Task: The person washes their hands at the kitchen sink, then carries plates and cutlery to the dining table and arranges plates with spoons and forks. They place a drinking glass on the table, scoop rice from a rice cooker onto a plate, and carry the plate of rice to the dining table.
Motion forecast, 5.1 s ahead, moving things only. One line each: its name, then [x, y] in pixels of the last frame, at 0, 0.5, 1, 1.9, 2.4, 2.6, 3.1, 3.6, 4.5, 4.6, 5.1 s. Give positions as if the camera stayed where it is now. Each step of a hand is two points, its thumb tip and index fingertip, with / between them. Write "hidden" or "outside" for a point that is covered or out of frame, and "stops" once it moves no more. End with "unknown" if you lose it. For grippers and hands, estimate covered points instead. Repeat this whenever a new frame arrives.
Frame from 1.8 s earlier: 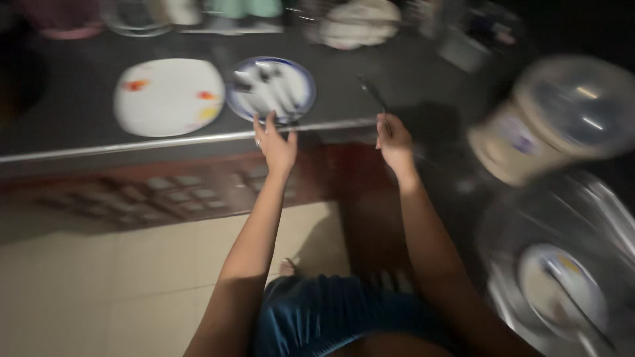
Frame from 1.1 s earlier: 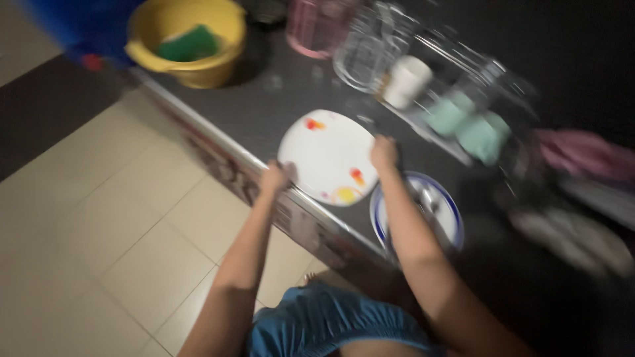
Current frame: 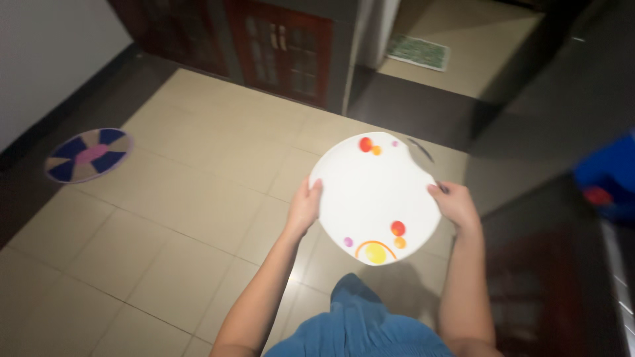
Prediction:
white plate with colorful dots: [376, 197] [285, 121] [263, 36] outside outside outside outside outside outside outside hidden
large metal serving spoon: [432, 169] [324, 82] [281, 22] outside outside outside outside outside outside outside hidden
left hand: [319, 181]/[320, 175] [248, 138]/[251, 135] [237, 57]/[238, 56] [269, 16]/[268, 15] [278, 9]/[278, 18] outside outside outside [343, 36]/[370, 24] [354, 39]/[383, 27] [433, 29]/[463, 16]
right hand: [429, 187]/[432, 188] [337, 101]/[338, 97] [294, 42]/[295, 47] [304, 13]/[306, 9] [315, 7]/[319, 2] outside outside [272, 2]/outside [344, 43]/[374, 40] [357, 50]/[387, 48] [441, 44]/[474, 46]

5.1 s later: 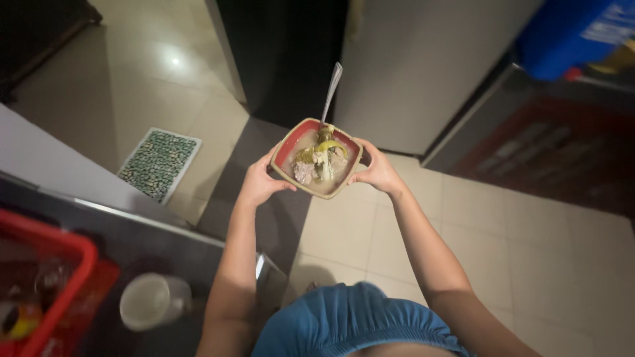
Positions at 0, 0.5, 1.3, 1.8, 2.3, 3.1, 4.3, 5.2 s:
square red bowl of soup: [317, 159] [231, 54] outside outside outside outside outside outside
left hand: [297, 191]/[285, 142] [235, 104]/[215, 74] [113, 20]/outside outside outside outside outside outside
right hand: [346, 185]/[350, 141] [273, 91]/[266, 63] [155, 19]/outside outside outside outside outside outside

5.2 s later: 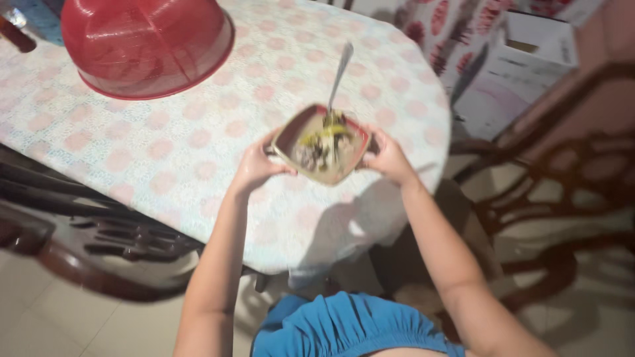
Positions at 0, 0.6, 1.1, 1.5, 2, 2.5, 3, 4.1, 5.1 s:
square red bowl of soup: [321, 145] [290, 39] [304, 73] [314, 73] [314, 73] [314, 73] [314, 73] hidden hidden
clear drinking glass: hidden [338, 107] [338, 107] [338, 107] [332, 116] [256, 145] [274, 133] hidden hidden
left hand: [299, 170]/[288, 125] [285, 86]/[271, 52] [298, 119]/[284, 89] [293, 117]/[272, 106] [347, 113]/[318, 99] [260, 128]/[240, 125] [293, 132]/[259, 120] outside unknown
right hand: [354, 161]/[356, 123] [320, 71]/[315, 38] [331, 107]/[323, 76] [375, 130]/[387, 113] [440, 254]/[447, 242] [449, 281]/[449, 264] [346, 148]/[337, 142] outside unknown

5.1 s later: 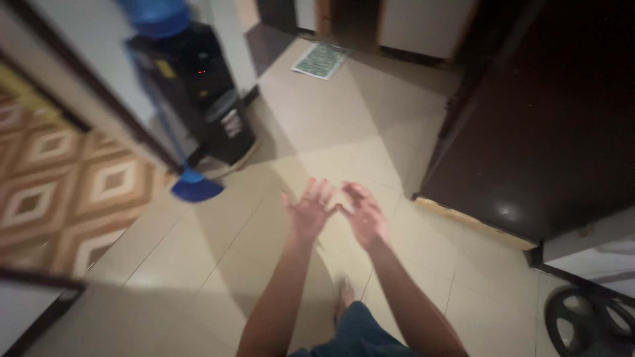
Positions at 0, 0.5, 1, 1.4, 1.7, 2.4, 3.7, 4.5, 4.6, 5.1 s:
left hand: [280, 189]/[316, 173] [242, 86]/[262, 78] [256, 6]/[266, 4] outside outside outside outside outside outside outside
right hand: [366, 200]/[356, 182] [364, 66]/[355, 58] [337, 15]/[332, 10] outside outside outside outside outside outside outside

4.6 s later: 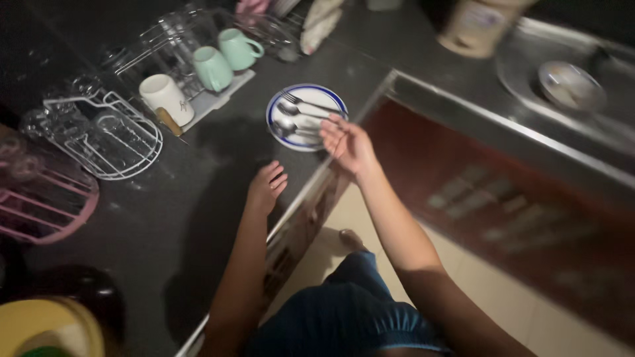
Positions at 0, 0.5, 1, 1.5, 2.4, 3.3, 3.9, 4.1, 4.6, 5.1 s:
blue-rimmed white plate: [307, 117] [301, 131] [289, 153] [249, 284] outside outside hidden hidden hidden hidden
bunch of metal spoons and forks: [304, 117] [301, 136] [291, 160] [255, 293] outside outside hidden hidden hidden hidden
left hand: [268, 159]/[278, 153] [269, 162]/[277, 166] [263, 197]/[261, 193] [236, 355]/[230, 345] outside unknown
right hand: [339, 116]/[327, 110] [302, 94]/[296, 92] [295, 121]/[284, 117] [229, 216]/[214, 225] outside outside unknown

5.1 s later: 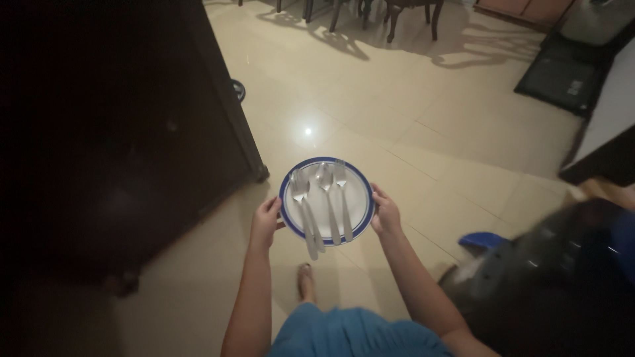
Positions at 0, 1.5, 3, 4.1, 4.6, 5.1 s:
blue-rimmed white plate: [326, 201] [352, 8] outside outside stops
bunch of metal spoons and forks: [320, 205] [348, 14] outside outside outside outside
left hand: [280, 196]/[285, 194] outside/[331, 5] outside outside outside outside
right hand: [376, 191]/[370, 181] [383, 14]/[381, 14] outside outside outside outside

